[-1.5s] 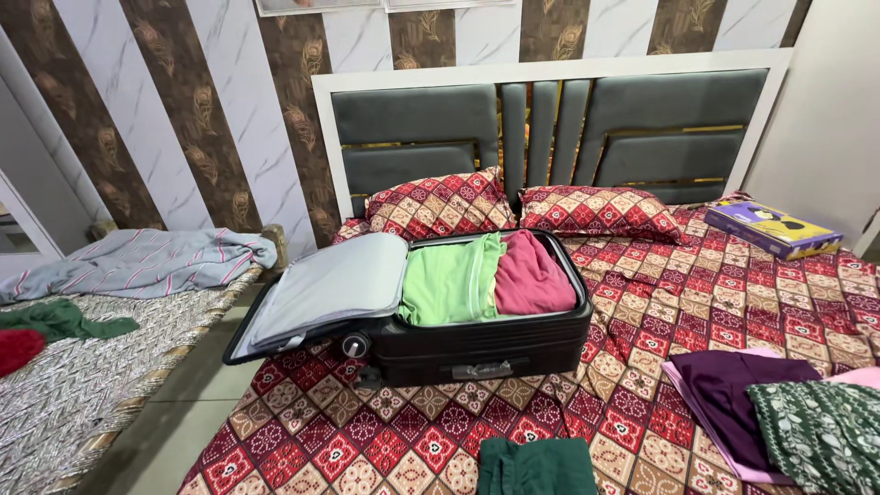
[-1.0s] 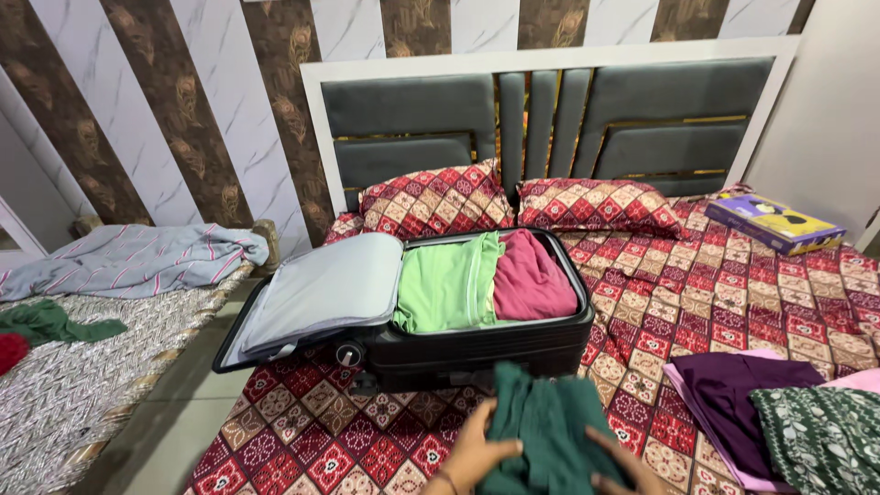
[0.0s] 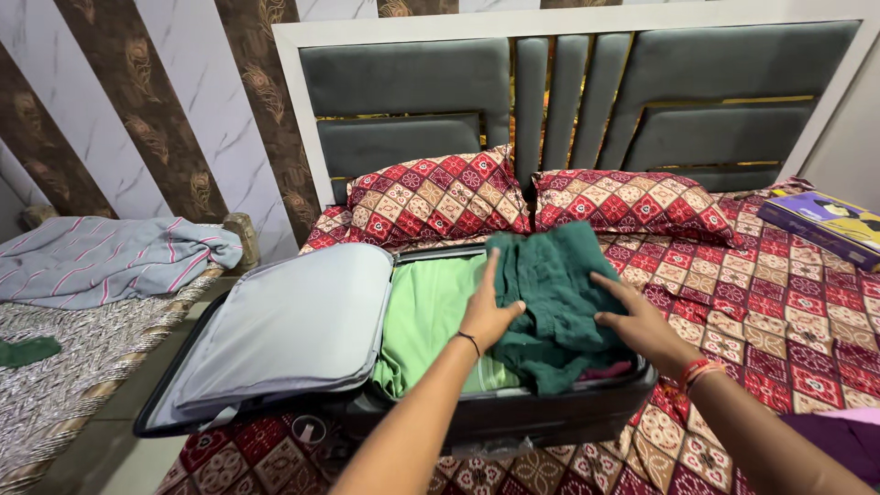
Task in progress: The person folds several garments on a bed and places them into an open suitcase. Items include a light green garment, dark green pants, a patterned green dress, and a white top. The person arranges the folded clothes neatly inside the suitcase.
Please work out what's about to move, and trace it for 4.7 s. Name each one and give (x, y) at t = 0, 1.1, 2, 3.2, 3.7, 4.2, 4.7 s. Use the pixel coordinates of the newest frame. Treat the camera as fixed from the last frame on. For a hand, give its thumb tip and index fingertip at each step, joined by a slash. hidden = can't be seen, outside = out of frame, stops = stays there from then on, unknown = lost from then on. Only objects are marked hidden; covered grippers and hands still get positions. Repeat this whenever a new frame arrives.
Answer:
dark green pants: (554, 302) (545, 313) (537, 314) (555, 323) stops
left hand: (522, 309)/(496, 256) (537, 337)/(522, 298) (530, 342)/(518, 302) outside outside outside outside
right hand: (596, 322)/(592, 279) (560, 327)/(557, 296) (552, 337)/(543, 317) outside outside outside outside

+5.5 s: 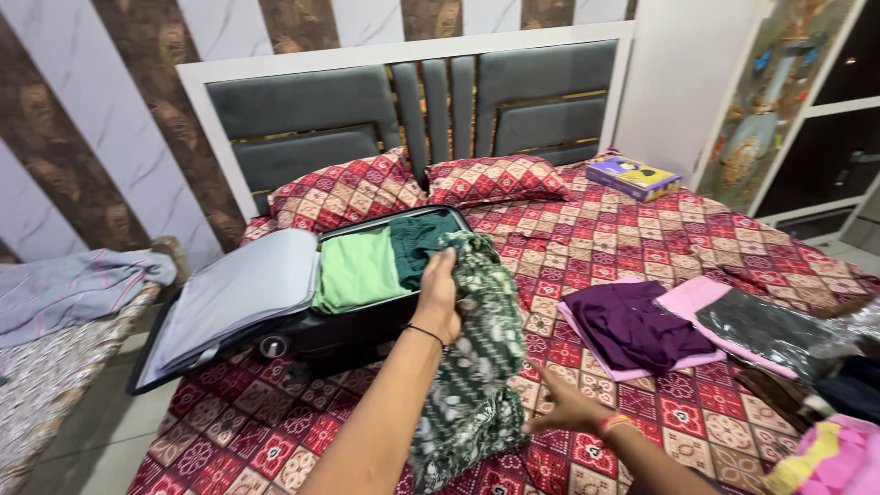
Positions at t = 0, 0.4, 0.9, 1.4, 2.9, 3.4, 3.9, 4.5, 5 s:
green leaf-patterned dress: (474, 357) (490, 366) (501, 441) (498, 393) (506, 428) (498, 445) (498, 446) (497, 396) (497, 343)
left hand: (449, 248)/(465, 247) (414, 261)/(424, 260) (476, 392)/(456, 380) (399, 395)/(383, 387) (384, 356)/(362, 343) outside/(452, 484) outside (421, 341)/(411, 339) (395, 274)/(388, 251)
right hand: (525, 431)/(531, 363) (493, 382)/(501, 363) (522, 340)/(512, 365) (572, 281)/(558, 300) (606, 350)/(615, 344) (552, 442)/(545, 437) (567, 452)/(549, 433) (555, 343)/(555, 325) (597, 252)/(595, 244)

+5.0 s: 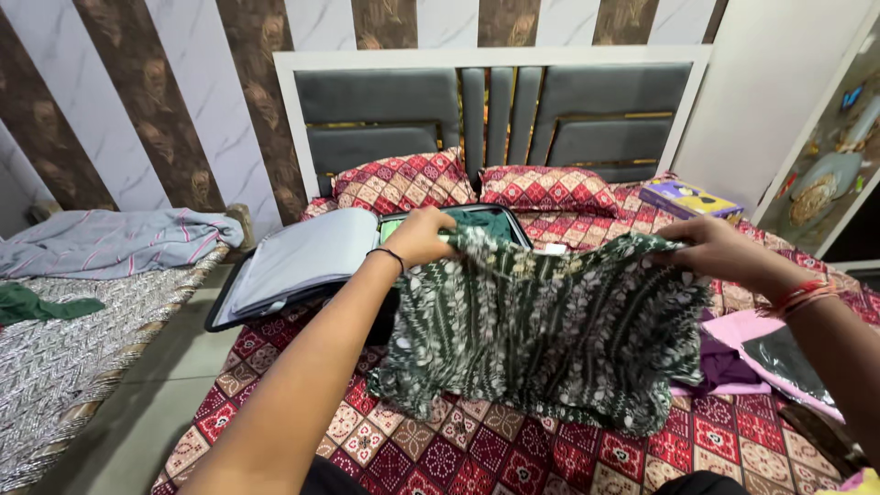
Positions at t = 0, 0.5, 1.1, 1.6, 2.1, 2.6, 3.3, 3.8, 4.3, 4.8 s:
green leaf-patterned dress: (543, 330) (572, 272) (595, 210) (584, 224) (547, 228) (548, 242) (567, 237) (559, 234) (557, 189) (553, 178)
left hand: (459, 255)/(455, 234) (450, 130)/(443, 133) (408, 43)/(444, 29) (436, 45)/(455, 39) (468, 93)/(476, 69) (583, 63)/(572, 56) (579, 89)/(564, 35) (599, 110)/(580, 98) outside outside
right hand: (651, 260)/(649, 254) (714, 122)/(697, 120) (800, 7)/(766, 16) (755, 46)/(727, 65) (674, 61)/(660, 80) (593, 49)/(585, 64) (588, 96)/(573, 83) (612, 102)/(595, 101) (626, 237)/(612, 230) (710, 216)/(710, 196)

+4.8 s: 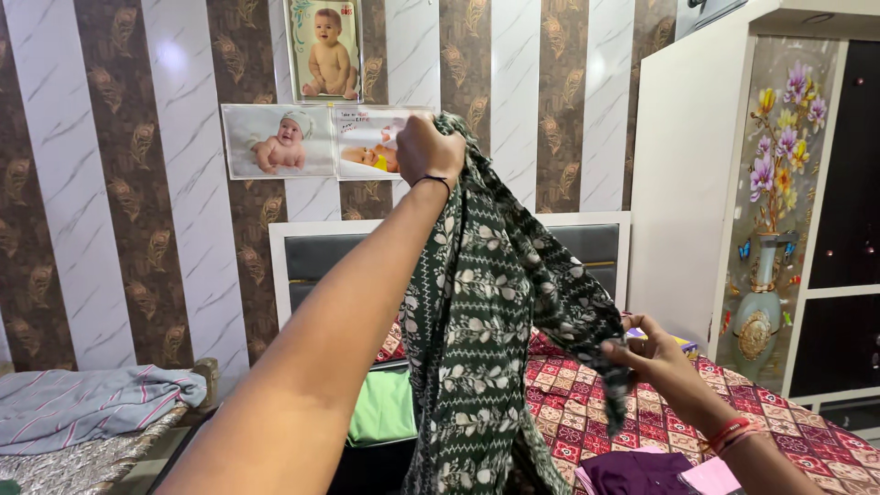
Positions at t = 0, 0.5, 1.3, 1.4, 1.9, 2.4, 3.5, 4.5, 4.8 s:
green leaf-patterned dress: (481, 323) (479, 336) (500, 359) (497, 358) (485, 354) (476, 361) (475, 368) (449, 380) (453, 385)
left hand: (447, 134)/(440, 131) (495, 157)/(481, 147) (540, 248)/(534, 242) (536, 244)/(530, 238) (512, 231)/(508, 226) (500, 219)/(489, 217) (498, 199)/(491, 205) (448, 286)/(443, 240) (431, 256)/(433, 250)
right hand: (608, 349)/(609, 332) (594, 365)/(597, 365) (544, 358)/(539, 345) (546, 377)/(543, 360) (553, 361)/(561, 343) (554, 401)/(558, 361) (540, 436)/(547, 422) (641, 328)/(627, 319) (603, 322)/(609, 293)

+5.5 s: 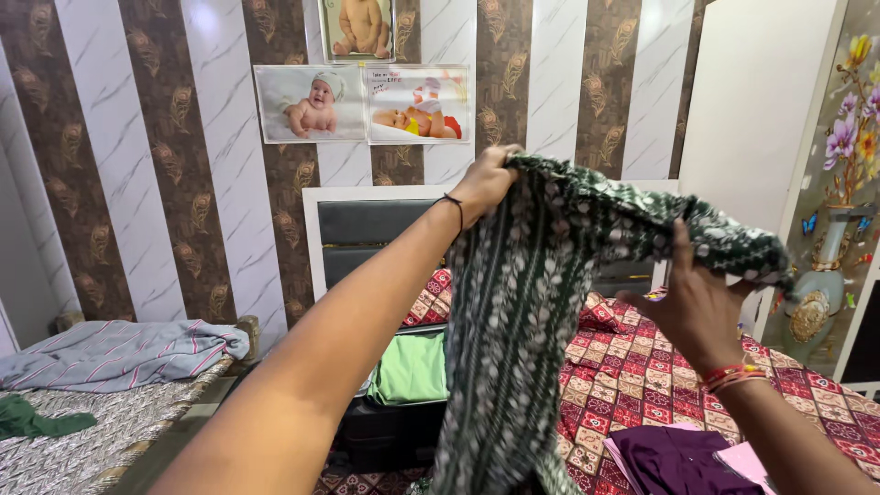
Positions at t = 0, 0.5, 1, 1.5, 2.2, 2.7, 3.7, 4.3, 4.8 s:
green leaf-patterned dress: (523, 316) (575, 300) (631, 274) (772, 245) (532, 449) outside outside outside outside
left hand: (516, 174)/(530, 167) (584, 129)/(605, 101) (729, 106)/(726, 66) (713, 9)/outside (394, 287)/(419, 277) (290, 429)/(316, 435) outside outside outside
right hand: (619, 301)/(687, 217) (713, 267)/(756, 227) (627, 344)/(706, 276) (815, 232)/(879, 166) (485, 464)/(480, 404) outside outside outside outside

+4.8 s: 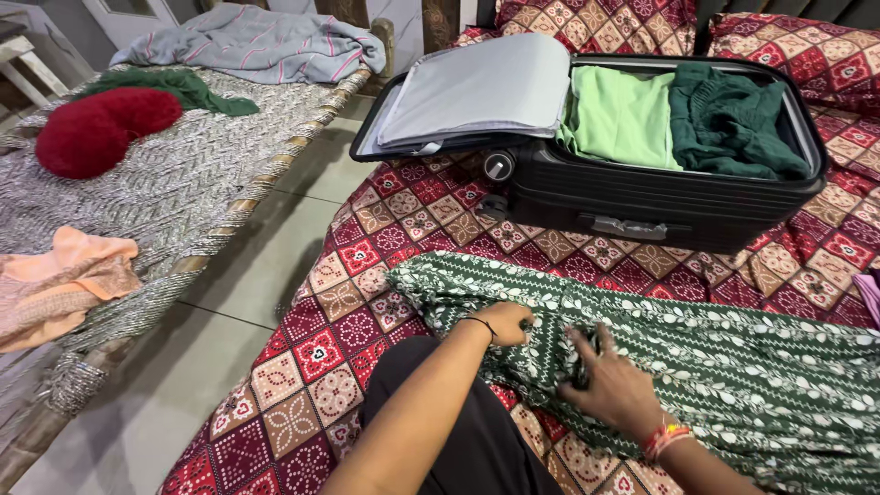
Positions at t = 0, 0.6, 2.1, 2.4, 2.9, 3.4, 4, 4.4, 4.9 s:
green leaf-patterned dress: (646, 368) (619, 358) (758, 402) (758, 402) (752, 394) (723, 386) (739, 402) (735, 400) (720, 402)
left hand: (525, 340)/(532, 320) (405, 269)/(384, 298) (527, 311)/(515, 308) (537, 329)/(529, 326) (541, 335)/(537, 314) (537, 299)/(536, 273) (660, 397)/(648, 357) (585, 345)/(576, 325) (664, 462)/(651, 394)
right hand: (564, 384)/(577, 330) (607, 336)/(589, 319) (644, 352)/(677, 339) (618, 374)/(623, 343) (594, 374)/(606, 343) (550, 338)/(550, 316) (686, 378)/(669, 379) (792, 395)/(797, 396) (846, 452)/(877, 468)

